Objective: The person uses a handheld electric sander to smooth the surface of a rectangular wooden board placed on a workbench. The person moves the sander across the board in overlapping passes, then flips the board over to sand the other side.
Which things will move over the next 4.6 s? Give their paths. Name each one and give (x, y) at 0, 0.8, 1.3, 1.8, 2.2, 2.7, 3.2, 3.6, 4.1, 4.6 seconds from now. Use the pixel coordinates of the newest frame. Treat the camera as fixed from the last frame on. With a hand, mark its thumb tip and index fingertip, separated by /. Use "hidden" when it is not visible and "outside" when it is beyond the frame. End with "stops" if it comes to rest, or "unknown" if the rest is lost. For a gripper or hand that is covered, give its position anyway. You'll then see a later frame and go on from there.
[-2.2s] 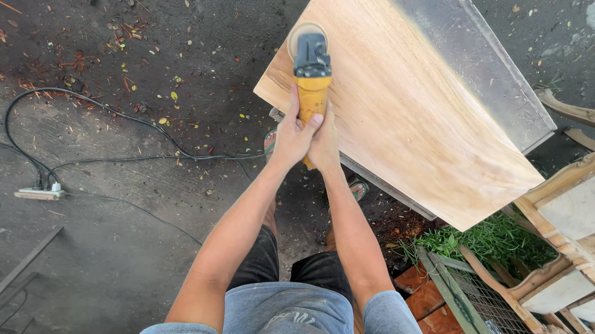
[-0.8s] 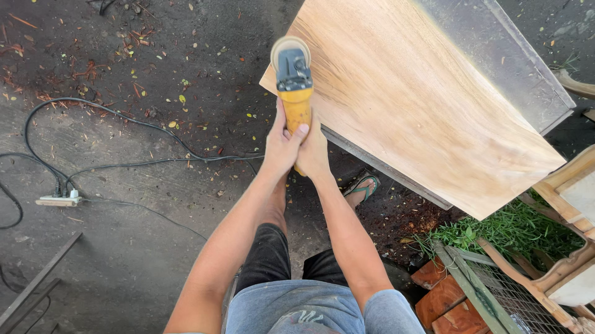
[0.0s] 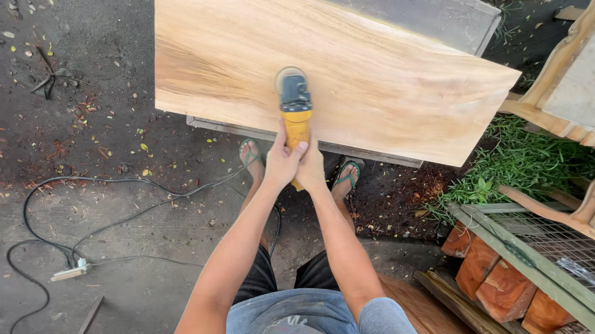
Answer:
yellow electric sander: (297, 121) (165, 97) (190, 101) (367, 140) (402, 146) (415, 150) (466, 171) (473, 170) (461, 173) (400, 159)
left hand: (304, 143)/(279, 119) (180, 121)/(158, 102) (205, 126)/(177, 100) (365, 165)/(343, 137) (403, 167)/(383, 142) (426, 172)/(402, 148) (462, 191)/(445, 164) (468, 191)/(453, 164) (464, 192)/(450, 167) (403, 182)/(382, 154)
right hand: (286, 149)/(310, 126) (161, 131)/(178, 103) (185, 132)/(203, 97) (349, 166)/(365, 148) (396, 169)/(407, 155) (413, 177)/(425, 156) (452, 189)/(464, 175) (463, 188)/(474, 175) (446, 191)/(456, 179) (387, 181)/(399, 163)

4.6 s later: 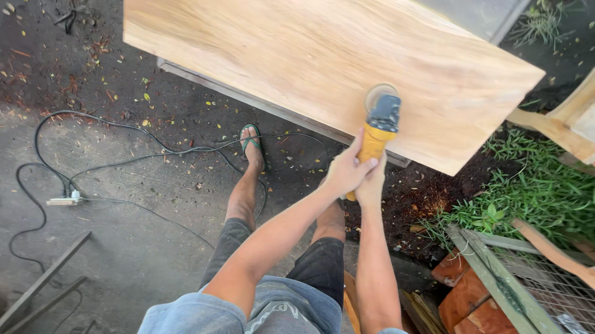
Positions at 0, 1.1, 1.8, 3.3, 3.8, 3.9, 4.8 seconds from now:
yellow electric sander: (377, 137) (201, 61) (422, 160) (222, 64) (184, 60) (185, 54) (383, 169)
left hand: (373, 163)/(358, 128) (209, 88)/(193, 63) (411, 183)/(405, 147) (231, 86)/(211, 64) (196, 79)/(176, 63) (196, 78)/(177, 61) (377, 192)/(368, 159)
right hand: (356, 159)/(377, 143) (191, 91)/(216, 64) (396, 174)/(417, 163) (218, 97)/(238, 70) (180, 88)/(196, 56) (181, 87)/(198, 56) (363, 187)/(388, 175)

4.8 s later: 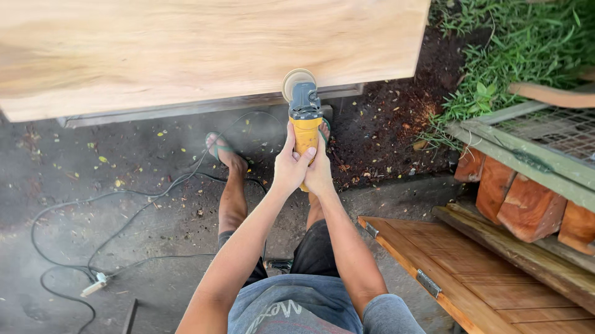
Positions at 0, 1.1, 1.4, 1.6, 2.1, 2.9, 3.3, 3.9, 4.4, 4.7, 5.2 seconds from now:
yellow electric sander: (305, 125) (370, 111) (239, 122) (163, 129) (41, 127) (29, 105) (4, 115) (55, 77) (65, 71) (69, 60) (4, 57)
left hand: (311, 151)/(286, 123) (375, 133)/(350, 105) (252, 144)/(222, 125) (176, 151)/(148, 134) (60, 144)/(38, 133) (47, 123)/(21, 111) (32, 132)/(16, 123) (65, 99)/(46, 83) (79, 96)/(60, 81) (86, 89)/(58, 66) (17, 83)/outside
right hand: (295, 154)/(314, 127) (356, 138)/(373, 115) (237, 152)/(246, 121) (170, 162)/(174, 129) (61, 161)/(59, 125) (52, 140)/(47, 103) (29, 148)/(28, 106) (74, 115)/(82, 78) (84, 112)/(88, 73) (82, 101)/(87, 68) (29, 100)/(37, 63)

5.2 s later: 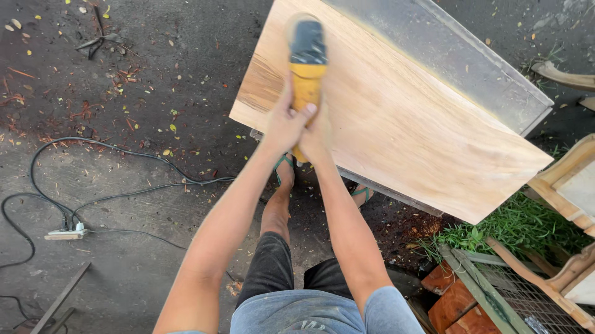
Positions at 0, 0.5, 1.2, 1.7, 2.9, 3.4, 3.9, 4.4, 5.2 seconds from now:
yellow electric sander: (308, 76) (293, 43) (443, 143) (514, 188) (503, 250) (479, 263) (462, 284) (460, 285) (455, 292)
left hand: (313, 106)/(289, 70) (303, 74)/(276, 39) (437, 166)/(426, 132) (506, 208)/(505, 175) (467, 289)/(496, 264) (406, 250)/(434, 236) (385, 190)/(408, 186) (431, 128)/(468, 92) (451, 120)/(450, 75)
right hand: (291, 110)/(315, 88) (281, 83)/(309, 55) (423, 164)/(443, 150) (492, 200)/(502, 191) (485, 257)/(487, 248) (462, 269)/(464, 260) (447, 290)/(448, 283) (446, 290)/(447, 284) (442, 295)/(443, 289)

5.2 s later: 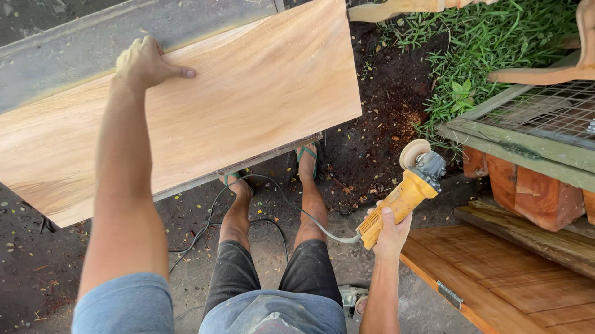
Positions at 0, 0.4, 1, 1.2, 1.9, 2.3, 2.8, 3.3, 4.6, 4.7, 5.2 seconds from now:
yellow electric sander: (409, 191) (424, 195) (435, 192) (436, 189) (429, 193) (428, 192) (423, 193) (424, 191) (356, 128) (346, 127) (212, 166)
rectangular wooden board: (191, 109) (194, 126) (170, 136) (176, 147) (205, 135) (187, 136) (181, 131) (185, 125) (201, 132) (201, 130) (173, 139)
left hand: (196, 79)/(159, 54) (189, 135)/(169, 116) (166, 173)/(168, 161) (205, 190)/(209, 165) (231, 180)/(247, 156) (217, 181)/(230, 162) (220, 174)/(232, 156) (224, 179)/(231, 151) (258, 178)/(227, 163) (253, 184)/(227, 165) (206, 226)/(207, 210)
right hand: (387, 209)/(399, 197) (401, 210)/(414, 198) (410, 208)/(425, 194) (411, 205)/(425, 190) (406, 208)/(421, 193) (405, 209)/(424, 191) (398, 211)/(415, 193) (402, 210)/(415, 193) (344, 164)/(352, 132) (335, 163)/(343, 131) (210, 200)/(216, 175)

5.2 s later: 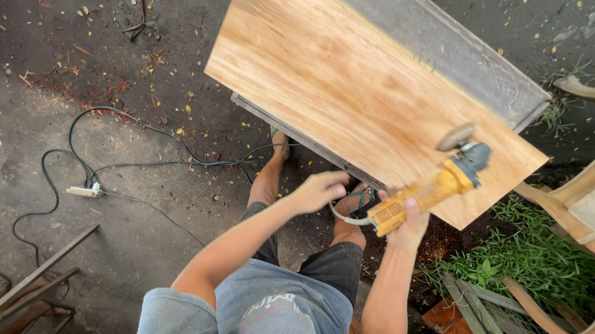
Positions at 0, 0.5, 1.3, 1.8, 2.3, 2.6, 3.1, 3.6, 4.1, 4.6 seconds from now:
yellow electric sander: (439, 184) (312, 82) (265, 23) (265, 19) (266, 20) (272, 21) (246, 6) (253, 19) (357, 55) (334, 46)
left hand: (340, 191)/(343, 178) (278, 157)/(295, 146) (261, 41)/(251, 24) (263, 40)/(253, 20) (264, 37)/(254, 17) (268, 41)/(259, 23) (244, 24)/(239, 13) (256, 40)/(249, 28) (353, 76)/(341, 49) (338, 68)/(321, 48)
right hand: (409, 199)/(415, 183) (279, 105)/(292, 98) (246, 56)/(269, 44) (241, 45)/(266, 34) (246, 51)/(275, 40) (249, 47)/(273, 38) (226, 37)/(254, 27) (239, 49)/(263, 35) (328, 79)/(352, 73) (318, 74)/(342, 64)

